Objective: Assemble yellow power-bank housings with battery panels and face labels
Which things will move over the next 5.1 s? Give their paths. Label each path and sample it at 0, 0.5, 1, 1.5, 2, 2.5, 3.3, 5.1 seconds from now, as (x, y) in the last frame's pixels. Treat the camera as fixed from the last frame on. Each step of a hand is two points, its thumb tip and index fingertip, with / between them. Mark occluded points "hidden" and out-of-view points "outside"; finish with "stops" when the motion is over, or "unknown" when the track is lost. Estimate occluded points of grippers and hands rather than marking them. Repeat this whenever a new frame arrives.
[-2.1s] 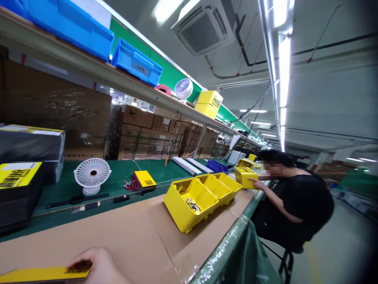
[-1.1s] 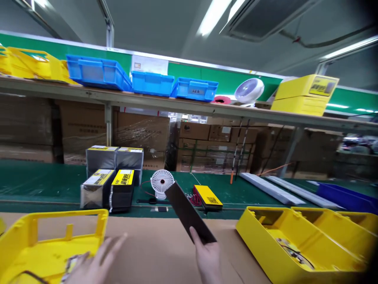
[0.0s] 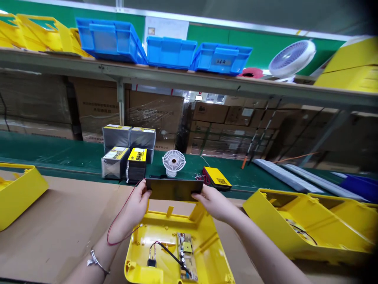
yellow plastic housing with circuit board: (176, 246) (176, 246) (176, 246) (176, 246) (176, 246) (176, 246) (185, 245) (191, 243)
yellow and black panel with QR code and wire: (174, 190) (178, 195) (178, 195) (178, 198) (176, 197) (178, 197) (169, 204) (179, 207)
left hand: (151, 189)/(153, 186) (154, 194)/(156, 195) (152, 195)/(156, 197) (152, 197)/(154, 199) (153, 197)/(155, 196) (153, 197)/(158, 192) (154, 201)/(161, 192) (165, 194)/(162, 198)
right hand: (194, 195)/(190, 194) (200, 198)/(198, 200) (204, 199)/(200, 198) (202, 203)/(198, 202) (200, 201)/(200, 202) (200, 201)/(202, 198) (183, 203)/(174, 192) (203, 199)/(200, 202)

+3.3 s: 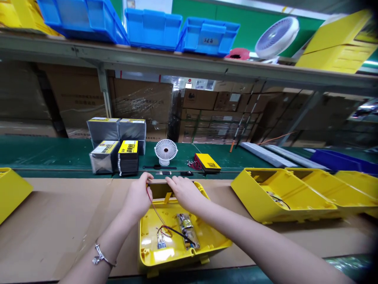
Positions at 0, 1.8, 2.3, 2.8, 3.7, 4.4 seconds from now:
yellow and black panel with QR code and wire: (162, 190) (173, 192) stops
left hand: (147, 189)/(153, 180) (157, 181)/(155, 186) (156, 185)/(155, 185) unknown
right hand: (176, 188)/(167, 179) (194, 182)/(192, 186) (192, 185)/(192, 186) stops

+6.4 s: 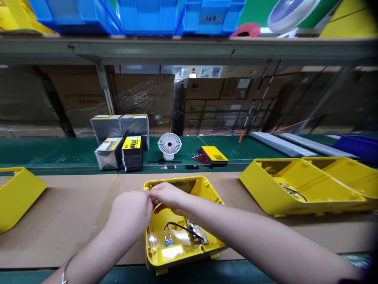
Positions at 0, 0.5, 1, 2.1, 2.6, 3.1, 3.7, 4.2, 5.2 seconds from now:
yellow plastic housing with circuit board: (182, 222) (184, 224) (184, 221) (175, 186) (175, 189) (176, 189) (173, 189) (173, 190) (172, 197)
yellow and black panel with QR code and wire: (177, 187) (173, 187) (162, 191) (175, 179) (174, 181) (180, 179) (174, 181) (174, 182) (173, 189)
left hand: (150, 199)/(149, 206) (149, 185)/(150, 189) (144, 191)/(147, 187) (148, 195)/(163, 186) (164, 191)/(160, 170) (172, 166)/(162, 166) (162, 166)/(162, 163) (161, 165)/(161, 162) (157, 169)/(157, 170)
right hand: (147, 195)/(150, 201) (163, 199)/(150, 196) (179, 197)/(171, 197) (200, 193)/(189, 187) (202, 200)/(190, 174) (151, 208)/(152, 175) (186, 169)/(186, 161) (189, 168)/(186, 162) (186, 170)/(185, 170)

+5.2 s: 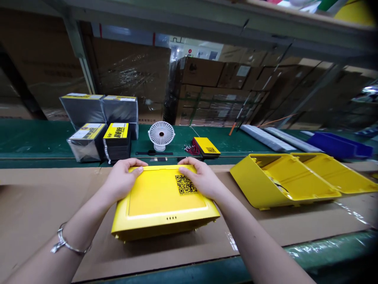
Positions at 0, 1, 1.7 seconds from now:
yellow plastic housing with circuit board: (164, 201) (168, 226) (168, 206)
yellow and black panel with QR code and wire: (165, 191) (168, 220) (168, 195)
left hand: (146, 167)/(146, 167) (144, 186)/(144, 183) (141, 158)/(142, 158)
right hand: (181, 168)/(180, 167) (192, 183)/(185, 181) (187, 169)/(183, 170)

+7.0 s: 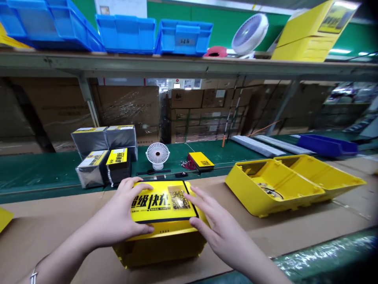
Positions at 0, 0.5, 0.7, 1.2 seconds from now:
yellow face label with black lettering: (161, 203) (168, 206) (165, 207) (160, 207)
left hand: (152, 227)/(152, 191) (158, 227)/(155, 193) (161, 236)/(158, 195) (142, 218)/(140, 191)
right hand: (190, 217)/(186, 195) (199, 224)/(195, 205) (198, 221)/(195, 207) (184, 187)/(179, 178)

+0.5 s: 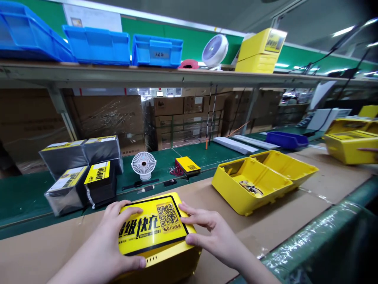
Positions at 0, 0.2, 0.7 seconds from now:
yellow face label with black lettering: (152, 225) (150, 225) (144, 226)
left hand: (142, 253)/(139, 211) (147, 264)/(142, 212) (124, 245)/(122, 211)
right hand: (186, 240)/(182, 218) (185, 236)/(182, 220) (169, 199)/(165, 188)

